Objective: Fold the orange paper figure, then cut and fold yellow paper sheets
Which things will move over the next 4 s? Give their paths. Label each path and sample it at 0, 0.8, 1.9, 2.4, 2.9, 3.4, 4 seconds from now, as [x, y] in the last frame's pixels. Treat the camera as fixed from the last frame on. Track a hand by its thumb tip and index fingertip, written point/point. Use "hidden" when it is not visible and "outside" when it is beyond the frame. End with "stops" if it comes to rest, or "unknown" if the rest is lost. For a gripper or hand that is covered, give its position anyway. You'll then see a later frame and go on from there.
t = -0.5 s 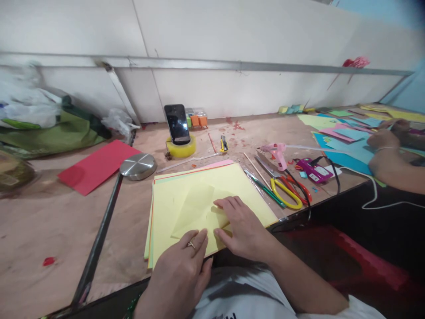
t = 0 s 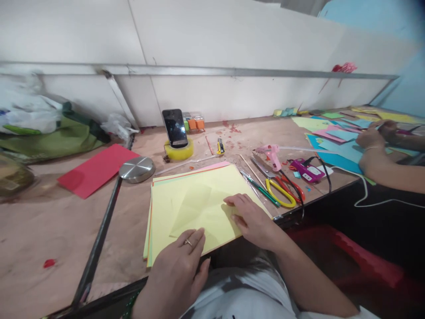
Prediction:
left hand: [202, 254]/[210, 239] [201, 254]/[208, 245] [178, 230]/[194, 222] [205, 257]/[206, 239] [202, 258]/[205, 245] [208, 258]/[208, 239] [207, 258]/[209, 243]
right hand: [240, 216]/[224, 206] [218, 220]/[206, 220] [229, 223]/[223, 230] [227, 231]/[222, 238] [212, 220]/[217, 221] stops

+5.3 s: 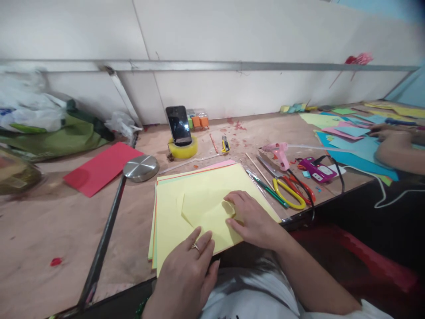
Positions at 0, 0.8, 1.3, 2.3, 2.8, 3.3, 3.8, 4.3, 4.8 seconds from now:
folded yellow paper square: [208, 216] [209, 215] [215, 221] [207, 216] stops
left hand: [210, 256]/[217, 242] [210, 241]/[217, 243] [197, 239]/[213, 235] [198, 258]/[212, 244] [200, 258]/[212, 247] [200, 256]/[213, 241] [203, 256]/[215, 240] [203, 255]/[214, 239] [208, 254]/[218, 239]
right hand: [231, 218]/[223, 204] [242, 209]/[231, 198] [237, 219]/[223, 220] [218, 219]/[222, 222] [208, 215]/[215, 215] [208, 216]/[215, 216] [207, 215]/[215, 215] [221, 215]/[213, 201] [216, 212]/[220, 192]

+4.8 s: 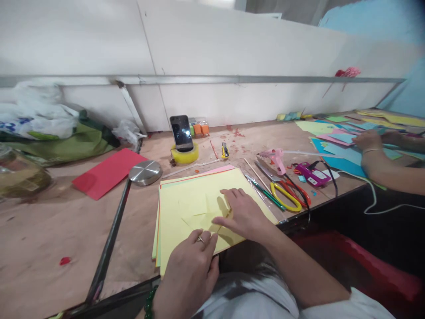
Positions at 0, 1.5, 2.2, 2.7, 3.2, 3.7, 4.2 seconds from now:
left hand: [209, 253]/[219, 239] [190, 221]/[202, 226] [199, 247]/[206, 238] [196, 246]/[203, 245] [197, 252]/[207, 241] stops
right hand: [217, 214]/[220, 196] [240, 228]/[223, 216] [222, 224]/[219, 228] [213, 217]/[218, 220] stops

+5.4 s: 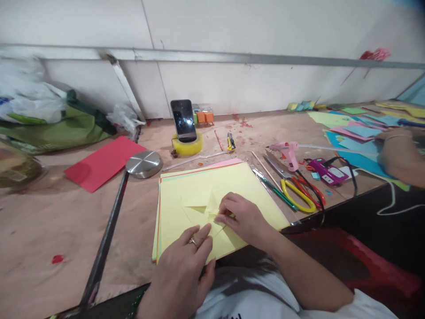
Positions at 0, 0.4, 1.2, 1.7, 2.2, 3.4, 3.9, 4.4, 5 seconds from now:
left hand: [206, 255]/[213, 249] [206, 253]/[215, 251] [211, 248]/[221, 230] [210, 247]/[219, 235] [212, 243]/[218, 222] [216, 252]/[218, 225] [213, 250]/[221, 226] [209, 247]/[223, 225] [210, 245]/[221, 225]
right hand: [218, 215]/[222, 218] [215, 221]/[218, 206] [228, 213]/[223, 194] [237, 216]/[225, 205] [228, 212]/[230, 216] [226, 220]/[229, 202] [229, 217]/[228, 203] [230, 217]/[227, 201] [236, 213]/[228, 206]

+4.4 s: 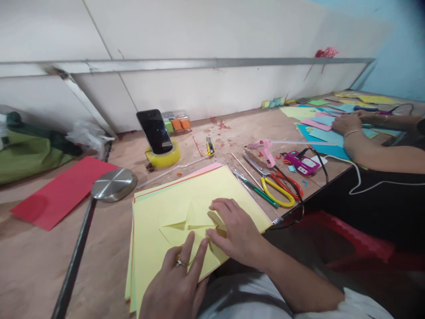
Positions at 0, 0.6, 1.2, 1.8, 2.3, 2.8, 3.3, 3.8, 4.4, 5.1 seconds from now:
folded yellow paper square: [187, 226] [187, 230] [184, 232] [178, 243] [160, 257] [153, 277] [155, 275] [151, 289] [169, 289] [188, 265]
left hand: [194, 268]/[206, 240] [194, 266]/[204, 240] [194, 267]/[203, 242] [188, 285]/[192, 263] [189, 286]/[192, 263] [186, 290]/[192, 264] [185, 288]/[193, 264] [183, 290]/[192, 268] [188, 255]/[198, 230] [152, 262]/[171, 235]
right hand: [212, 229]/[208, 213] [218, 224]/[208, 218] [223, 229]/[221, 235] [224, 237]/[216, 242] [198, 247]/[217, 240] [216, 230]/[228, 236] [214, 231]/[225, 233] [208, 237]/[226, 236] [241, 232]/[237, 221] [246, 234]/[239, 228]

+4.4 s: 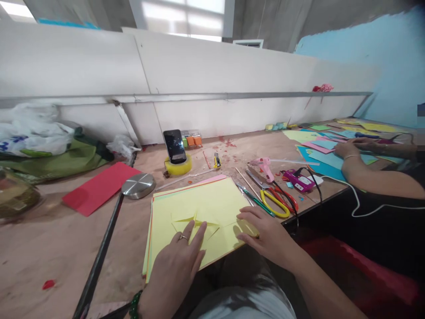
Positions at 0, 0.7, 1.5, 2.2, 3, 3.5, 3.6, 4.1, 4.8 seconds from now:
folded yellow paper square: [195, 225] [188, 225] [132, 222] [165, 208] [167, 196] stops
yellow paper strip: hidden [230, 213] [223, 215] [207, 246] [201, 256] [170, 216] [170, 215] [165, 211] [165, 211]
large yellow paper sheet: [203, 218] [203, 218] [203, 218] [203, 218] [203, 218] [203, 218] [203, 218] [204, 224] [201, 230]
left hand: [194, 247]/[204, 226] [167, 246]/[182, 228] [112, 237]/[113, 226] [182, 238]/[183, 223] [179, 270]/[197, 265] [154, 215]/[165, 207] [155, 211]/[166, 208] [217, 286]/[210, 241] [191, 281]/[216, 251]
right hand: [240, 232]/[237, 222] [244, 236]/[238, 229] [229, 220]/[228, 217] [220, 256]/[220, 237] [249, 242]/[236, 239] [248, 245]/[234, 238] [250, 242]/[236, 243] [255, 236]/[252, 250] [240, 248]/[232, 258]

